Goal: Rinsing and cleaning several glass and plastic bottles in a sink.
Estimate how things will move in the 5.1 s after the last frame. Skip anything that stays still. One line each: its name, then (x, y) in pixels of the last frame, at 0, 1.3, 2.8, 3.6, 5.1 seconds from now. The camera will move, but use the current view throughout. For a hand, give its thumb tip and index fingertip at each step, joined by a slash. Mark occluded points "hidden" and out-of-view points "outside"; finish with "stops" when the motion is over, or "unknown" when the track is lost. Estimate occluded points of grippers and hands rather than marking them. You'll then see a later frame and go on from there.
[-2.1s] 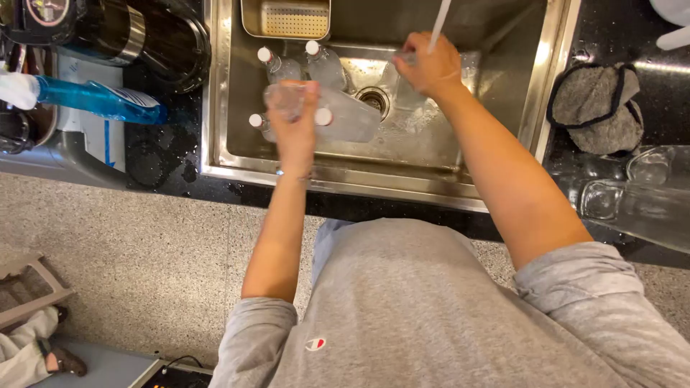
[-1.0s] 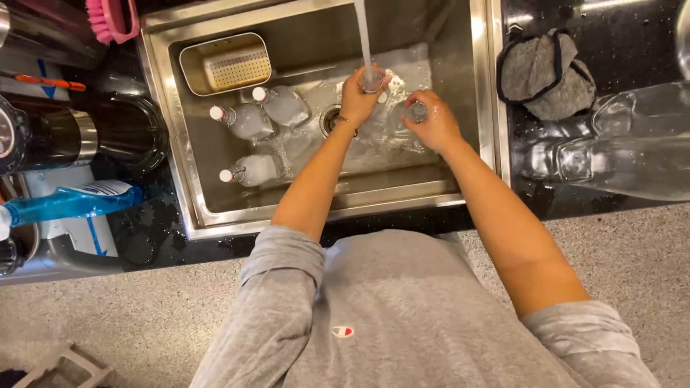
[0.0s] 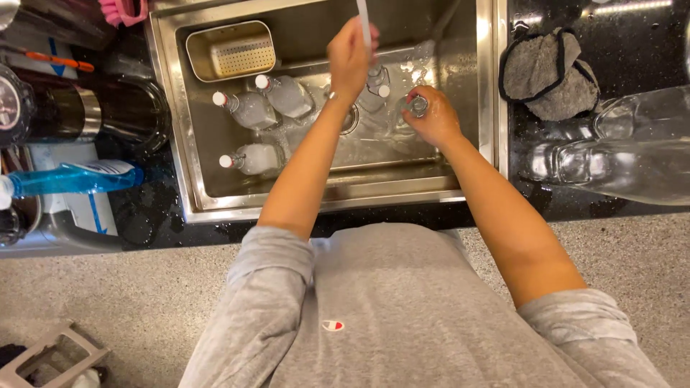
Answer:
clear glass swing-top bottle: (411, 119) (294, 123) (350, 104) (341, 97) (343, 67)
left hand: (365, 22)/(374, 35) (253, 127)/(274, 102) (349, 164)/(335, 95) (317, 172)/(279, 81) (269, 177)/(254, 146)
right hand: (403, 111)/(411, 101) (381, 122)/(362, 88) (364, 165)/(361, 133) (345, 158)/(336, 108) (332, 134)/(330, 97)

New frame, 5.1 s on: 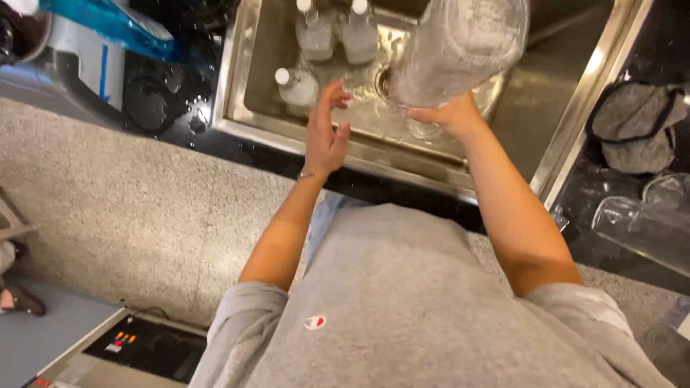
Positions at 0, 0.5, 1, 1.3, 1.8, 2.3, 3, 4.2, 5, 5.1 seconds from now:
clear glass swing-top bottle: (458, 52) (466, 63) (459, 92) (469, 61) (467, 65) (474, 61) (478, 63) (497, 60) (595, 86) (597, 88)
left hand: (352, 127)/(341, 88) (334, 117)/(329, 82) (335, 121)/(329, 84) (340, 126)/(332, 85) (357, 116)/(343, 81) (358, 117)/(346, 83) (359, 118)/(348, 84) (360, 117)/(349, 85) (432, 136)/(437, 85) (444, 158)/(452, 87)
right hand: (413, 113)/(423, 77) (428, 121)/(424, 94) (419, 146)/(421, 88) (431, 128)/(436, 94) (426, 133)/(437, 87) (430, 129)/(442, 81) (431, 132)/(440, 85) (440, 131)/(447, 84) (496, 155)/(514, 71) (510, 155)/(521, 76)

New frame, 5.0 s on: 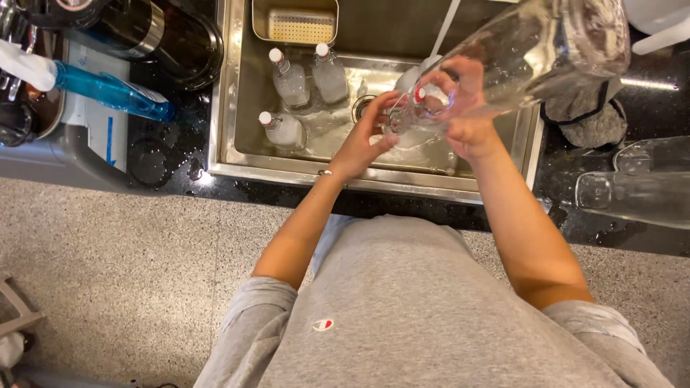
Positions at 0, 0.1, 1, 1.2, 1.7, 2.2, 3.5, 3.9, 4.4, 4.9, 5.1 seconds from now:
frosted square swing-top bottle: (415, 79) (415, 79) (415, 79) (415, 79) (415, 79) (412, 97) (375, 127) (369, 127) (369, 129) (379, 133) (389, 132)
clear glass swing-top bottle: hidden hidden hidden (640, 90) outside outside (471, 49) (439, 37) (429, 42) (417, 53) (417, 53)
left hand: (399, 136)/(394, 93) (413, 153)/(406, 91) (397, 140)/(373, 117) (411, 130)/(403, 104) (475, 70)/(436, 69) (439, 65)/(429, 66) (382, 131)/(378, 118) (381, 131)/(377, 118) (381, 131)/(378, 117) (387, 130)/(384, 123) (391, 123)/(384, 115)
right hand: (452, 136)/(451, 67) (465, 134)/(459, 70) (499, 117)/(536, 90) (434, 156)/(471, 79) (470, 134)/(518, 86) (481, 126)/(526, 88) (407, 98)/(433, 61) (397, 96)/(419, 55) (398, 92)/(415, 56) (421, 147)/(427, 129) (415, 163)/(420, 119)

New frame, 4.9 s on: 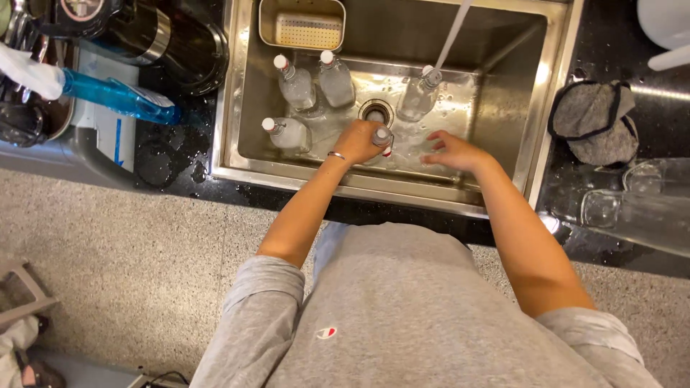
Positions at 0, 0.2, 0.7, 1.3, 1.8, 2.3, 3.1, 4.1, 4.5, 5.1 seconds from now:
frosted square swing-top bottle: (379, 144) (388, 148) (412, 139) (436, 119) (400, 108) (372, 103) (370, 106) (369, 92) (368, 105) (374, 96)
left hand: (389, 142)/(386, 134) (391, 137)/(385, 129) (347, 105)/(350, 101) (357, 125)/(369, 119) (346, 120)/(369, 137) (333, 118)/(348, 119) (335, 112)/(370, 122) (341, 112)/(370, 118) (338, 112)/(368, 116) (340, 110)/(377, 119)
right hand: (422, 158)/(430, 138) (415, 174)/(423, 130) (446, 167)/(452, 128) (421, 155)/(465, 79) (387, 136)/(416, 86) (368, 135)/(389, 77) (374, 150)/(371, 93) (381, 148)/(367, 84) (374, 138)/(379, 70) (385, 143)/(378, 70)

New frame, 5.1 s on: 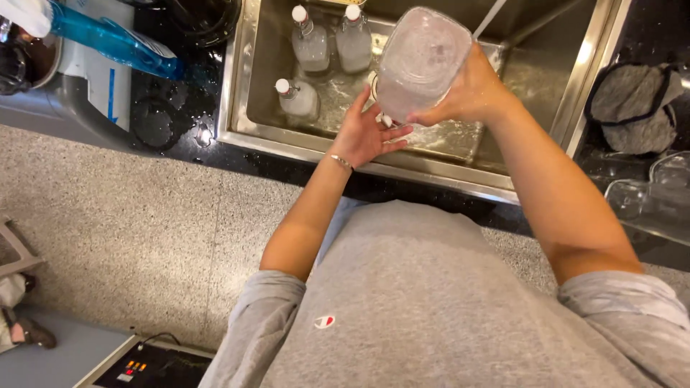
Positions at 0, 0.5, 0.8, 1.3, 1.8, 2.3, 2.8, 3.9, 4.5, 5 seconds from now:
frosted square swing-top bottle: (420, 67) (429, 59) (426, 60) (428, 58) (437, 50) (444, 42) (447, 41) (410, 107) (394, 63) (345, 86)
left hand: (364, 86)/(400, 99) (364, 86)/(395, 93) (365, 86)/(395, 95) (365, 85)/(395, 94) (364, 85)/(389, 96) (361, 88)/(378, 96) (363, 90)/(387, 107) (309, 80)/(354, 70) (294, 75)/(313, 46) (274, 81)/(286, 75)
right hand: (415, 124)/(414, 42) (415, 112)/(429, 31) (413, 114)/(425, 33) (415, 113)/(431, 30) (421, 110)/(434, 26) (429, 103)/(448, 11) (432, 105)/(447, 16) (416, 164)/(408, 95) (450, 69)/(435, 53) outside

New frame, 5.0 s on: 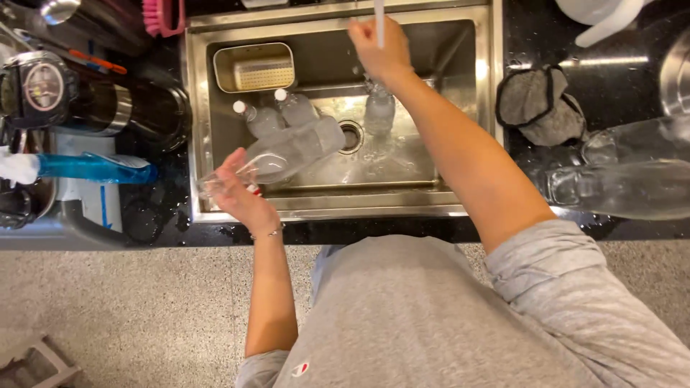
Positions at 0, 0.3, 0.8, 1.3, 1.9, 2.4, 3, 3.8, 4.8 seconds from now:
frosted square swing-top bottle: (287, 153) (291, 164) (327, 143) (375, 114) (375, 117) (375, 111) (373, 112) (373, 112) hidden
clear glass swing-top bottle: (378, 108) (369, 113) (387, 127) (426, 149) (432, 151) (434, 150) (434, 154) (285, 135) (389, 138)
left hand: (220, 170)/(235, 158) (246, 161)/(253, 155) (325, 123)/(316, 121) (398, 92)/(383, 84) (395, 104)/(372, 97) (395, 102)/(376, 93) (363, 118)/(345, 111) (253, 149)/(248, 109) (401, 181)/(378, 105)
right hand: (348, 26)/(368, 49) (356, 116)/(367, 93) (379, 121)/(392, 115) (409, 151)/(425, 148) (421, 154)/(437, 148) (423, 154)/(438, 148) (424, 153)/(438, 149) (393, 130)/(381, 124) (373, 176)/(374, 157)

